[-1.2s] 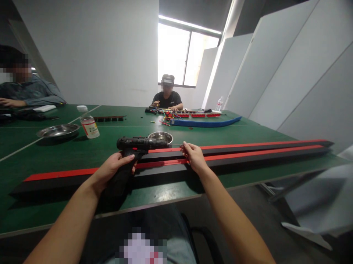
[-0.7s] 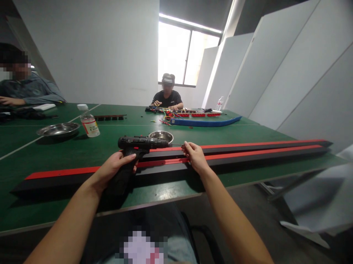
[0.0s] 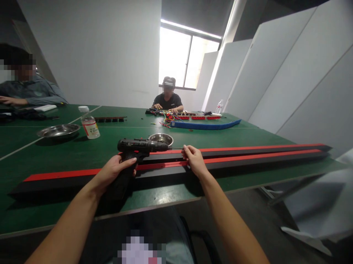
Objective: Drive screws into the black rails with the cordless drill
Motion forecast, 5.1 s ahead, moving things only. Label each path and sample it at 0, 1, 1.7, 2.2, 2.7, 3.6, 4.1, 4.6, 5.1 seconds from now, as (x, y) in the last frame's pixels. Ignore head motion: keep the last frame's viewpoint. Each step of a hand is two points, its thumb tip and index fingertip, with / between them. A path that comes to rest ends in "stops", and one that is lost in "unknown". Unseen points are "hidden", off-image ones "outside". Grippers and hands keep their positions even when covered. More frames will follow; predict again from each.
black cordless drill: (132, 154) (136, 130) (161, 127) (150, 127) (104, 151) (132, 148) (132, 148) (133, 147) (137, 152)
long black rail with red stripe: (199, 166) (199, 166) (199, 166) (199, 167) (184, 167) (172, 170) stops
left hand: (139, 160)/(136, 166) (138, 142)/(131, 133) (148, 135)/(146, 126) (140, 142)/(136, 132) (117, 164)/(113, 165) (141, 149)/(140, 154) (140, 149)/(140, 155) (141, 150)/(140, 154) (146, 156)/(146, 161)
right hand: (184, 145)/(183, 154) (180, 148)/(180, 155) (180, 149)/(180, 154) (204, 150)/(204, 155) (200, 154)/(200, 155) (158, 136)/(162, 139) unknown

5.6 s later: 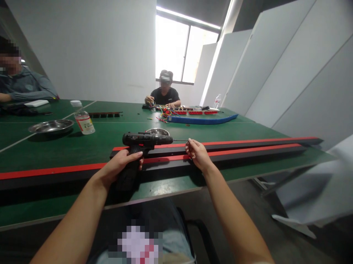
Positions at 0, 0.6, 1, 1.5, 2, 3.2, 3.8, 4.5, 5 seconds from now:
black cordless drill: (136, 147) (136, 148) (135, 143) (120, 127) (158, 118) (117, 126) (134, 140) (130, 140) (130, 140)
long black rail with red stripe: (171, 164) (171, 164) (171, 164) (171, 164) (171, 164) (162, 164) (157, 166) (154, 166) (154, 166)
left hand: (144, 153)/(142, 160) (144, 155)/(142, 161) (143, 151)/(139, 157) (118, 145)/(113, 139) (157, 129)/(148, 121) (125, 131)/(123, 136) (144, 143)/(143, 149) (137, 141)/(138, 145) (138, 141)/(138, 145)
right hand: (189, 139)/(188, 146) (190, 139)/(189, 147) (186, 140)/(187, 148) (185, 142)/(185, 148) (185, 142)/(185, 149) (202, 147)/(203, 149) (174, 144)/(174, 147) (153, 142)/(152, 139) (153, 138)/(154, 138)

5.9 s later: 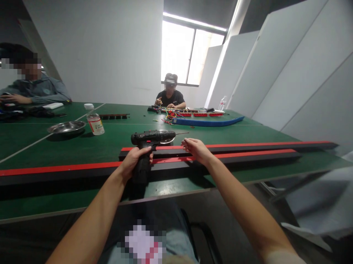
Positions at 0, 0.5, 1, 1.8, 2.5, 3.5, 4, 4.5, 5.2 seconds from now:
black cordless drill: (145, 144) (147, 147) (148, 148) (148, 148) hidden hidden (165, 120) (161, 123) (137, 138)
long black rail with red stripe: (160, 166) (160, 166) (160, 166) (160, 166) (160, 166) (160, 166) (160, 166) (156, 166) (148, 169)
left hand: (152, 149)/(151, 153) (155, 152)/(154, 156) (155, 153)/(153, 159) (155, 154)/(153, 160) unknown
right hand: (184, 140)/(183, 143) (196, 140)/(195, 145) (195, 141)/(194, 145) (195, 141)/(192, 146) (185, 146)/(184, 152) (186, 146)/(185, 152) (185, 147)/(185, 153) (221, 150)/(220, 154) (201, 152)/(201, 154)

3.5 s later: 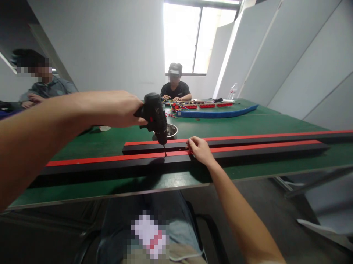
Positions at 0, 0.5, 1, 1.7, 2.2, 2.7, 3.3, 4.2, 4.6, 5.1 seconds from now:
black cordless drill: hidden (163, 112) (159, 115) (136, 132) (135, 137) (136, 137) (137, 138) (146, 142) stops
long black rail with red stripe: (161, 161) (161, 161) (161, 160) (152, 162) (148, 164) stops
right hand: (188, 139)/(188, 146) (188, 140)/(188, 146) (228, 143)/(227, 147) (206, 145)/(206, 147) (175, 132)/(177, 135) unknown

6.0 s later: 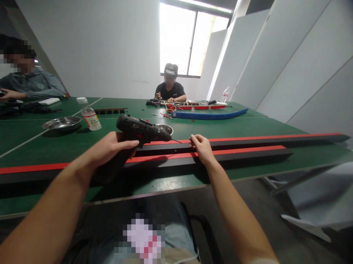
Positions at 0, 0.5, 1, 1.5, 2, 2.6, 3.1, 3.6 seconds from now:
black cordless drill: (132, 135) (126, 124) (154, 114) (165, 114) (158, 117) (104, 132) (130, 139) (130, 137)
long black rail with red stripe: (143, 165) (143, 165) (143, 165) (143, 165) (139, 165) (128, 169) (108, 168) (108, 168)
left hand: (140, 144)/(136, 148) (125, 135)/(125, 128) (150, 129)/(140, 116) (152, 126)/(146, 116) (150, 132)/(142, 122) (122, 140)/(120, 148) (141, 140)/(142, 145) (137, 139)/(138, 140)
right hand: (190, 135)/(190, 142) (189, 137)/(189, 142) (189, 136)/(190, 142) (190, 136)/(190, 142) (222, 146)/(221, 149) (203, 148)/(203, 150) (174, 139)/(176, 141) (162, 123)/(163, 126)

